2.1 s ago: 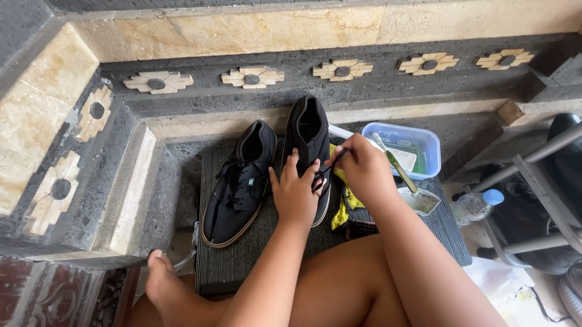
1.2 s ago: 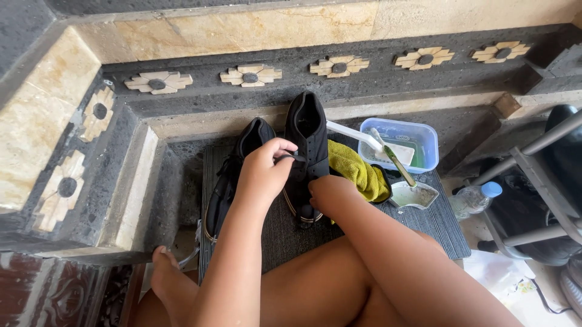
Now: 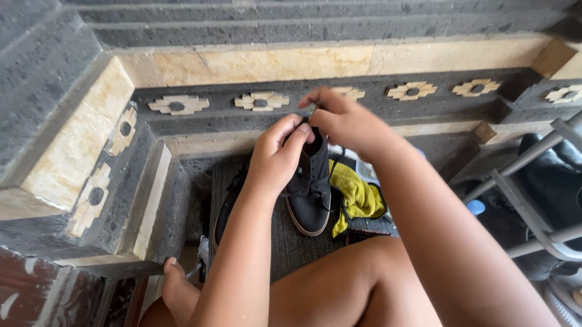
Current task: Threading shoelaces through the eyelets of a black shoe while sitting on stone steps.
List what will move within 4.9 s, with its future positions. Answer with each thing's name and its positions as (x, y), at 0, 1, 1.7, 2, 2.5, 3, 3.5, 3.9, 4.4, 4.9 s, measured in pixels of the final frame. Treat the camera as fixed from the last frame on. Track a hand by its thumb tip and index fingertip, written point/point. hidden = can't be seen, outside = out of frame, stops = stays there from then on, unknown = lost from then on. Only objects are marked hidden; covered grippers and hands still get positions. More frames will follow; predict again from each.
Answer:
black shoelace: (306, 132) (356, 37) (335, 47) (332, 76) (342, 56) (333, 38) (331, 62) (355, 36) (351, 43) (344, 114)
left hand: (304, 129)/(309, 140) (362, 73)/(367, 97) outside outside outside outside outside outside outside outside
right hand: (315, 120)/(300, 114) outside outside (319, 178)/(307, 176) (319, 192)/(320, 188) (317, 190)/(317, 176) (296, 205)/(291, 187) (299, 204)/(331, 174) (310, 200)/(334, 178) (316, 192)/(295, 185)

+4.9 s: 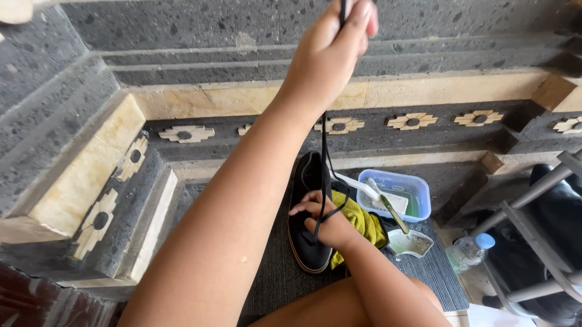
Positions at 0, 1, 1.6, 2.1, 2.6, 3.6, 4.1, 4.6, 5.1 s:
black canvas shoe: (308, 209) (308, 192) (298, 233) (298, 233) (298, 233) (314, 190) (307, 188) stops
black shoelace: (325, 154) (314, 205) (321, 209) (312, 216) (312, 220) (267, 198) (289, 211) (276, 219) (284, 228)
left hand: (363, 6)/(372, 38) (318, 218)/(316, 216) (312, 224)/(313, 219) (253, 207)/(258, 204) (270, 208)/(255, 186) (264, 204)/(256, 188) (301, 219)/(289, 198) (286, 213)/(281, 230) (277, 200)/(262, 228)
right hand: (312, 222)/(291, 214) (297, 208)/(294, 199) (314, 192)/(312, 207) (374, 169)/(369, 181) (357, 175)/(367, 184) (327, 188)/(334, 181) (318, 182)/(326, 173) (326, 185)/(332, 162) (323, 209)/(320, 205)

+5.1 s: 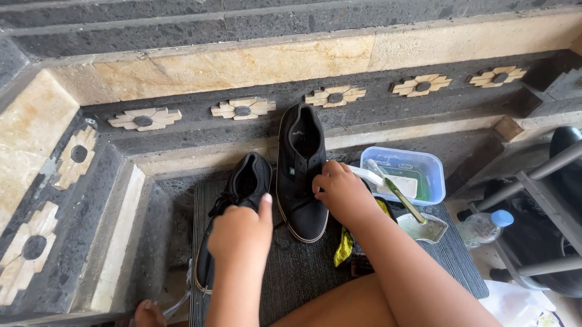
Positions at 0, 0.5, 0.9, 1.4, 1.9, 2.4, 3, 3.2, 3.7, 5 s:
black canvas shoe: (302, 173) (303, 170) (301, 170) (309, 188) (308, 189) (308, 189) (308, 190) (307, 192) (311, 194) (314, 168)
black shoelace: (277, 225) (319, 192) (314, 193) (321, 207) (325, 215) (322, 212) (316, 216) (314, 212) (315, 214) (302, 212)
left hand: (266, 194)/(251, 227) (310, 188)/(308, 198) (316, 202)/(308, 192) (314, 204)/(314, 199) (316, 204)/(314, 200) (318, 204)/(317, 199) (304, 207)/(317, 194) (310, 210)/(316, 193) (312, 209)/(318, 205) (299, 221)/(292, 236)
right hand: (321, 196)/(318, 192) (329, 192)/(327, 191) (326, 194)/(330, 199) (334, 210)/(344, 216) (333, 223)/(340, 230) (324, 219)/(330, 227) (325, 214)/(337, 201) (321, 214)/(317, 171) (326, 212)/(328, 196) (342, 177)/(341, 165)

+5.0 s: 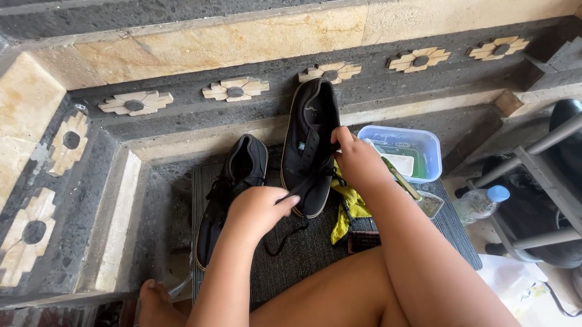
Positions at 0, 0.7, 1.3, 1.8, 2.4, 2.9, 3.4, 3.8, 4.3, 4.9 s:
black shoelace: (298, 191) (278, 159) (277, 155) (304, 190) (297, 182) (305, 188) (308, 185) (294, 187) (312, 174) (289, 203)
left hand: (295, 200)/(289, 215) (280, 172)/(278, 168) (244, 154)/(244, 156) (310, 213)/(315, 219) (302, 215)/(290, 206) (292, 208)/(288, 207) (298, 212)/(290, 207) (310, 202)/(315, 203) (350, 233)/(353, 221) (269, 190)/(292, 185)
right hand: (338, 156)/(338, 144) (328, 162)/(337, 142) (333, 155)/(343, 143) (323, 157)/(329, 138) (315, 169)/(321, 124) (347, 145)/(339, 138) (351, 154)/(333, 131) (290, 168)/(289, 183) (299, 208)/(303, 215) (309, 203)/(298, 204)

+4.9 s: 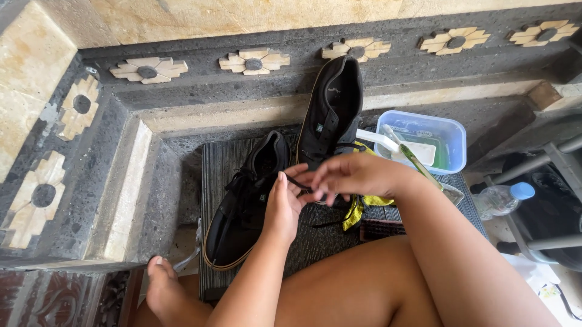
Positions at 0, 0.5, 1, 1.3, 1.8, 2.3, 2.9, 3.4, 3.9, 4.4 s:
black shoelace: (303, 185) (318, 154) (314, 167) (328, 152) (318, 157) (318, 158) (318, 155) (322, 154) (317, 155) (333, 143)
left hand: (282, 171)/(306, 167) (279, 142)/(291, 159) (322, 173)/(321, 164) (313, 158)/(325, 135) (302, 161)/(295, 126) (309, 161)/(308, 161) (308, 160)/(307, 160) (308, 157)/(309, 159) (302, 152)/(309, 149) (301, 163)/(304, 149)
right hand: (325, 187)/(313, 187) (322, 187)/(323, 195) (320, 147)/(311, 161) (318, 160)/(306, 167) (316, 166)/(307, 160) (326, 153)/(336, 151) (335, 153)/(329, 144) (330, 150)/(328, 143) (328, 150)/(324, 147) (363, 113)/(356, 112)

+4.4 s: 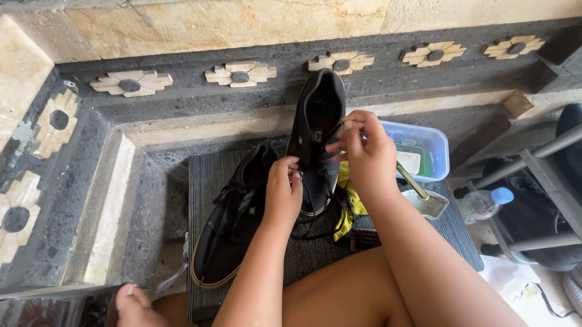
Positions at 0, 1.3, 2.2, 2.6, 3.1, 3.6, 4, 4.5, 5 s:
black canvas shoe: (317, 144) (346, 146) (330, 149) (330, 153) (330, 157) (330, 158) (335, 158) (319, 150) (304, 132)
black shoelace: (324, 154) (317, 190) (342, 190) (346, 192) (346, 195) (342, 196) (344, 200) (326, 203) (313, 173)
left hand: (293, 174)/(296, 161) (333, 209)/(307, 155) (335, 204)/(300, 164) (344, 213)/(304, 161) (338, 213)/(306, 167) (335, 213)/(304, 170) (336, 214)/(307, 170) (327, 205)/(286, 168) (328, 186)/(272, 161)
right hand: (353, 125)/(347, 124) (333, 168)/(334, 162) (361, 146)/(359, 152) (357, 159)/(362, 156) (357, 160)/(361, 161) (350, 159)/(359, 156) (355, 173)/(358, 162) (321, 178)/(337, 194) (321, 134)/(313, 144)

